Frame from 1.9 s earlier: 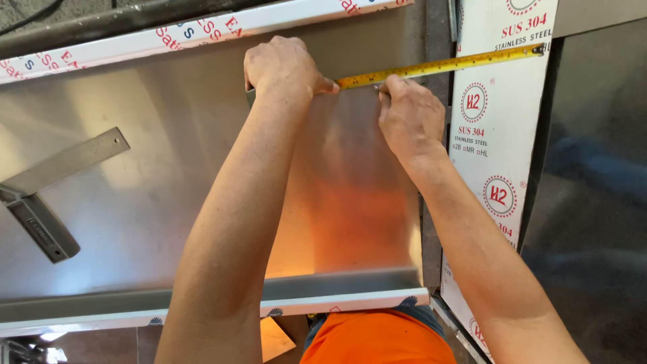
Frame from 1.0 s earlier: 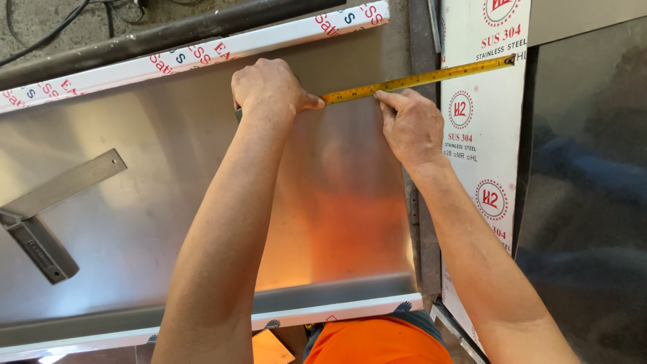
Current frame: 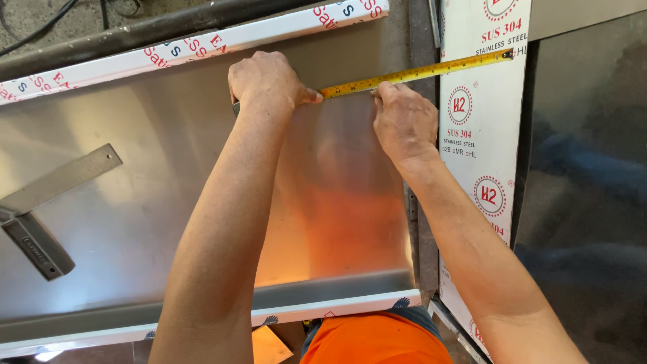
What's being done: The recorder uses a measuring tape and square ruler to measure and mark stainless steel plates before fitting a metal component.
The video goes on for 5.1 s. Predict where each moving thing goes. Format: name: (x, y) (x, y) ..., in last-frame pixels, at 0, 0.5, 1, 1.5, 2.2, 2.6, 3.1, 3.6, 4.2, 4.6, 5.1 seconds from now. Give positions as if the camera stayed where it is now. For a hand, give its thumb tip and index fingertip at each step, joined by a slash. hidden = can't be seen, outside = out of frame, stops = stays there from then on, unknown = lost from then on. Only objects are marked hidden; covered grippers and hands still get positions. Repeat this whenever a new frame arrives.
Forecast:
black tape measure with yellow blade: (251, 101) (251, 101) (250, 101) (252, 101) (315, 254) (289, 296) (193, 267) (192, 287) (201, 247) (376, 349) outside
thin metal scriber: (375, 92) (378, 91) (377, 92) (387, 108) (481, 299) (485, 281) (490, 218) (469, 215) (458, 286) (406, 333) (411, 336)
left hand: (322, 107)/(276, 87) (322, 104)/(276, 85) (322, 106)/(276, 89) (321, 106)/(274, 80) (330, 255)/(327, 236) (309, 284)/(271, 261) (226, 238)/(197, 233) (261, 339)/(237, 344) (223, 248)/(174, 244) outside/(373, 335) outside/(392, 351)
right hand: (378, 98)/(380, 98) (381, 97)/(382, 94) (380, 97)/(383, 96) (388, 112)/(393, 111) (475, 302)/(475, 298) (476, 286)/(478, 280) (482, 221)/(487, 215) (463, 222)/(465, 214) (444, 291)/(446, 282) (400, 338)/(398, 341) (398, 352)/(407, 349)

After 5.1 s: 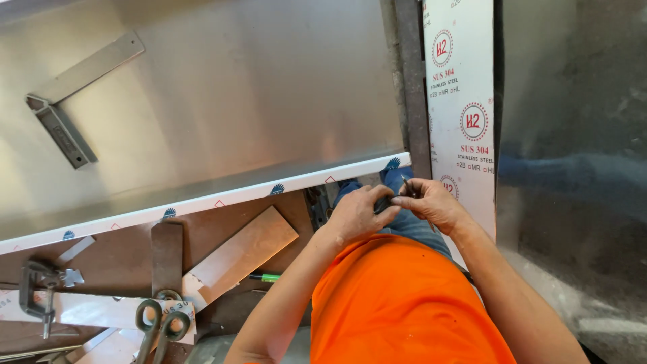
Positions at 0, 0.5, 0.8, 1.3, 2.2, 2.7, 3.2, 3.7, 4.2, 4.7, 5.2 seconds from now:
black tape measure with yellow blade: (382, 203) (350, 180) (336, 178) (337, 180) hidden hidden hidden hidden hidden hidden hidden
thin metal scriber: (406, 186) (435, 156) (434, 151) (410, 153) (404, 147) (405, 152) (395, 139) (400, 145) (389, 148) (401, 139) (400, 141)
left hand: (397, 209)/(391, 195) (361, 179)/(350, 174) (349, 174)/(341, 167) (347, 181)/(339, 169) (383, 196)/(362, 160) (390, 195)/(372, 158) (389, 190)/(372, 156) (393, 174)/(385, 161) (386, 179)/(375, 170) (391, 157)/(383, 150) (395, 155)/(393, 147)
right hand: (396, 200)/(404, 200) (417, 162)/(417, 162) (421, 151)/(421, 149) (400, 161)/(405, 156) (401, 160)/(403, 155) (402, 162)/(405, 157) (401, 155)/(403, 151) stops

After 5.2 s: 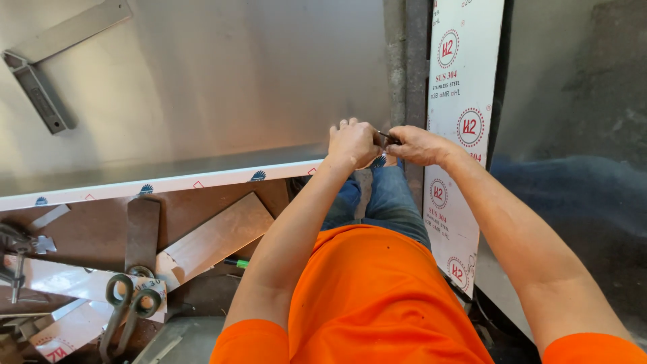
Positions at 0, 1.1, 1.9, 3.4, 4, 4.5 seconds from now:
black tape measure with yellow blade: hidden (364, 152) hidden (329, 149) stops
thin metal scriber: (388, 138) (394, 146) (385, 156) (394, 151) (402, 150) (377, 191)
strip of white protective film: (376, 162) (370, 163) (362, 164) (345, 170) (346, 173) (351, 180)
left hand: (381, 152)/(380, 144) (372, 162)/(374, 150) (362, 161)/(361, 156) (344, 167)/(342, 162) (339, 170)/(338, 166) (341, 174)/(340, 167)
right hand: (387, 151)/(390, 151) (385, 157)/(388, 154) (377, 164)/(380, 160) (349, 173)/(354, 165) (357, 175)/(361, 168) (371, 184)/(378, 188)

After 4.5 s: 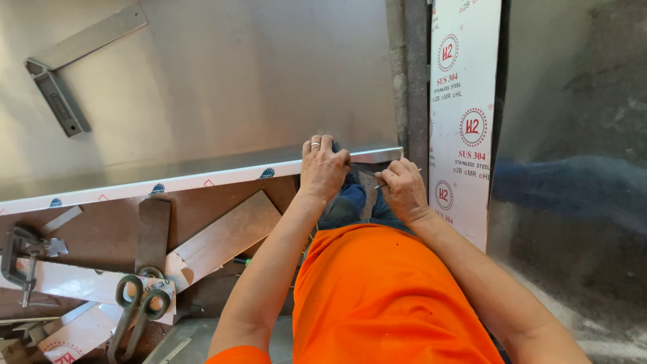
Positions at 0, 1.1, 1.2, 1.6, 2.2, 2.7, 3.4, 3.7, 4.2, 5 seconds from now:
black tape measure with yellow blade: (335, 148) (336, 151) (335, 151) (335, 159) (322, 169) (321, 170) (336, 201) (377, 187) (306, 166) (294, 165)
thin metal scriber: (384, 183) (376, 172) (363, 173) (396, 169) hidden hidden (385, 190) (408, 171) (418, 141) (365, 165)
strip of white protective film: (359, 170) (357, 171) (351, 172) (359, 181) (346, 186) (337, 184) (323, 194) stops
left hand: (348, 168)/(346, 161) (345, 169)/(345, 162) (346, 169)/(345, 162) (345, 169)/(345, 164) (349, 174)/(334, 169) (336, 178)/(330, 176) (358, 214)/(333, 169) (395, 203)/(381, 168) (343, 159)/(330, 149) (331, 156)/(324, 143)
right hand: (377, 177)/(384, 180) (368, 167)/(366, 176) (353, 174)/(353, 185) (384, 167)/(381, 165) (344, 184)/(337, 184) (330, 208)/(331, 208) (369, 199)/(362, 194) (391, 185)/(392, 183) (400, 145)/(405, 144) (362, 165)/(364, 168)

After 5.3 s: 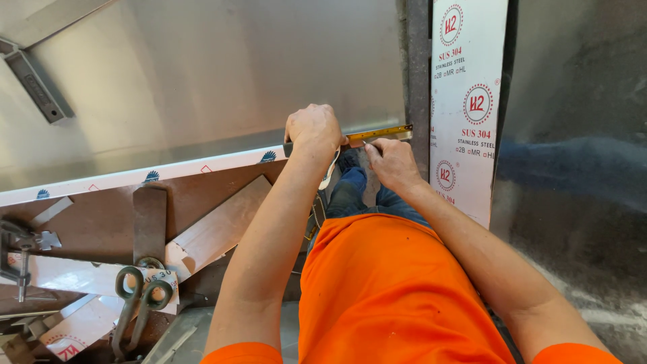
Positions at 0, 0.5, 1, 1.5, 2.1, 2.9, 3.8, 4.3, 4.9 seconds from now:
thin metal scriber: (373, 147) (372, 147) (372, 142) (370, 148) (388, 146) stops
right hand: (367, 145)/(367, 150) (366, 146)/(369, 147) (366, 142)/(369, 144) (366, 147)/(371, 151) (384, 146)/(385, 155) (384, 144)/(382, 150) (384, 147)/(387, 150) stops

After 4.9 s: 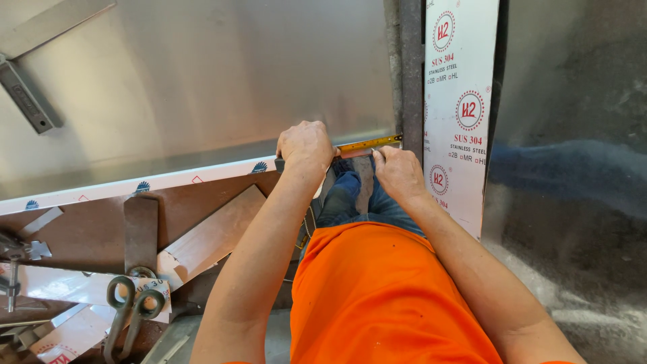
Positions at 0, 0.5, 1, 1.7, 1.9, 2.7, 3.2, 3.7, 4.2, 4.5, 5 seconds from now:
black tape measure with yellow blade: (284, 163) (306, 141) (229, 100) (214, 131) stops
thin metal scriber: (378, 153) (378, 153) (383, 150) (391, 153) (383, 158) (375, 153) (446, 195) (428, 182) (413, 155) (387, 193) (426, 143)
steel try square: (16, 53) (16, 53) (16, 53) (16, 53) (16, 53) (16, 53) (16, 48) (26, 55) (396, 170) (375, 199) (379, 173)
left hand: (338, 153)/(318, 140) (327, 145)/(309, 141) (239, 103)/(216, 83) (128, 289)/(123, 293) (201, 262)/(195, 265) (177, 213)/(170, 217) (74, 109)/(49, 120) (41, 107)/(52, 115) (315, 205)/(335, 203) (331, 236)/(319, 218) (335, 209)/(329, 165)
right hand: (375, 151)/(379, 156) (374, 152)/(379, 156) (376, 151)/(381, 152) (392, 156)/(390, 162) (384, 160)/(384, 164) (374, 156)/(376, 158) (440, 195)/(443, 198) (419, 180)/(424, 182) (389, 168)/(391, 145) (373, 192)/(376, 202) (409, 144)/(406, 134)

